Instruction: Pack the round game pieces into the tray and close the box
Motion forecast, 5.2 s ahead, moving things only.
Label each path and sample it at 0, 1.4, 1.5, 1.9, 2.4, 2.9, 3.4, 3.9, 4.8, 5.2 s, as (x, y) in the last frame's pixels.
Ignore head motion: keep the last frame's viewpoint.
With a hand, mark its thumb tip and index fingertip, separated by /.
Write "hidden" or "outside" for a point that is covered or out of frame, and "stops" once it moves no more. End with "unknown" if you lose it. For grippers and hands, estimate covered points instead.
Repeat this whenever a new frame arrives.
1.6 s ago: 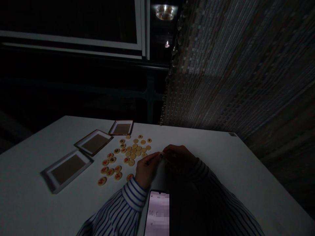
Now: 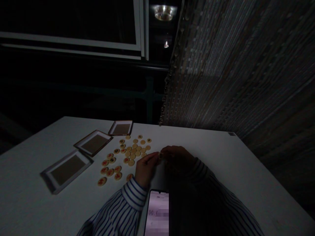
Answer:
left hand: (160, 155)/(160, 153) (158, 157)/(158, 155) (158, 158)/(159, 155) (158, 158)/(159, 155) (158, 158)/(159, 156) (157, 158)/(158, 156) (157, 158)/(158, 156) (158, 158)/(158, 156) (151, 162)/(152, 159) (136, 172)/(140, 168)

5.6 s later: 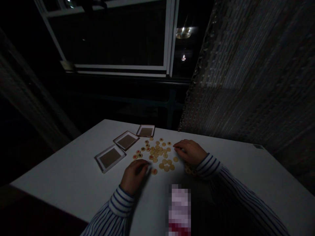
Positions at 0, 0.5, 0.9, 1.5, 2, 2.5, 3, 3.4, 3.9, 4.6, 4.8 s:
round wooden game piece: (140, 155) (140, 155) (140, 155) hidden hidden hidden (147, 149) (151, 148) (159, 150) (170, 155) (174, 156)
left hand: (147, 166)/(149, 163) (135, 162)/(135, 157) (135, 158)/(137, 154) (139, 158)/(141, 153) (140, 158)/(142, 153) (142, 156)/(144, 151) (144, 151)/(148, 146) (149, 151)/(151, 146) (159, 153)/(160, 148) (171, 158)/(172, 152) (174, 159)/(175, 153)
right hand: (176, 149)/(173, 148) (164, 147)/(162, 146) (154, 152)/(152, 151) (149, 157)/(148, 156) (151, 158)/(149, 157) (152, 158)/(150, 155) (157, 153)/(154, 150) (164, 151)/(161, 147) (173, 150)/(170, 145) (184, 154)/(181, 149) (187, 154)/(183, 149)

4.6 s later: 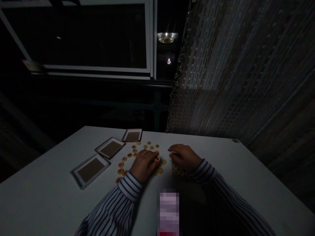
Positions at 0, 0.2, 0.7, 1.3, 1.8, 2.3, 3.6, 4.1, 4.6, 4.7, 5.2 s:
round wooden game piece: (157, 159) (161, 159) (165, 159) (169, 159) (170, 161) (171, 161) (173, 163) stops
left hand: (158, 162)/(159, 155) (161, 163)/(162, 156) (166, 162)/(166, 156) (169, 162)/(170, 156) (171, 164)/(169, 159) (171, 165)/(170, 160) (171, 186)/(170, 175) (170, 194)/(169, 179) (168, 164)/(169, 165) (168, 161)/(170, 162) (172, 161)/(173, 161)
right hand: (171, 156)/(168, 151) (174, 156)/(170, 151) (175, 157)/(172, 154) (178, 157)/(174, 155) (177, 160)/(174, 158) unknown

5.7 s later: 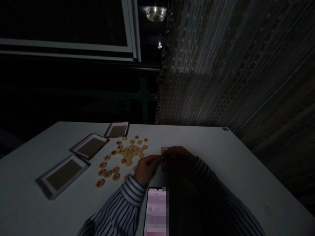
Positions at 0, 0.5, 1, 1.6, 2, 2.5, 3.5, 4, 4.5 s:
round wooden game piece: (163, 158) (162, 157) (161, 156) (161, 156) (161, 157) (162, 156) (162, 153) (167, 148) (167, 148)
left hand: (161, 158)/(163, 158) (161, 158)/(163, 158) (158, 156)/(159, 157) (158, 156)/(160, 157) (159, 157)/(161, 157) (159, 157)/(160, 158) (157, 155)/(158, 155) stops
right hand: (164, 159)/(162, 158) (163, 158)/(161, 159) (165, 156)/(162, 154) (164, 155)/(162, 153) (162, 157)/(161, 154) (163, 156)/(161, 154) (163, 157)/(160, 152) (168, 151)/(166, 146) (167, 150)/(166, 147)

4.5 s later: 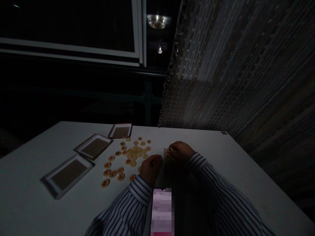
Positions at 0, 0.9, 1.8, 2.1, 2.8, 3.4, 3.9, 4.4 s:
left hand: (161, 160)/(162, 158) (162, 161)/(163, 160) (161, 160)/(163, 160) (161, 161)/(163, 160) (161, 160)/(162, 159) (161, 161)/(163, 160) (160, 162)/(162, 161) (157, 171)/(160, 170)
right hand: (170, 152)/(169, 149) (169, 152)/(170, 152) (169, 152)/(169, 153) (169, 153)/(168, 153) (171, 149)/(170, 148) (174, 150)/(173, 151) (174, 152)/(172, 153) (169, 157)/(167, 156)

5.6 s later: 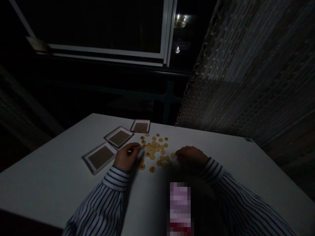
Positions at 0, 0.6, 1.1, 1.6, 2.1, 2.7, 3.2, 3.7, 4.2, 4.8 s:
round wooden game piece: (158, 136) (158, 136) (158, 135) hidden hidden hidden (151, 134) hidden hidden hidden
round wooden game piece: (143, 138) (143, 138) (143, 138) (143, 138) (143, 137) (143, 135) (148, 135) (149, 134) hidden hidden
left hand: (140, 147)/(139, 146) (142, 137)/(142, 135) (141, 142)/(142, 140) (141, 142)/(143, 140) (139, 132)/(141, 129) (143, 133)/(144, 131) (150, 135)/(150, 130) (150, 135)/(151, 132) (150, 138)/(149, 140) (149, 140)/(150, 139)
right hand: (178, 156)/(176, 155) (172, 145)/(170, 144) (159, 139)/(158, 139) (153, 139)/(154, 138) (153, 138)/(154, 138) (152, 135)/(151, 136) (151, 131)/(150, 133) (153, 130)/(152, 132) (158, 130)/(157, 132) (157, 132)/(156, 134)

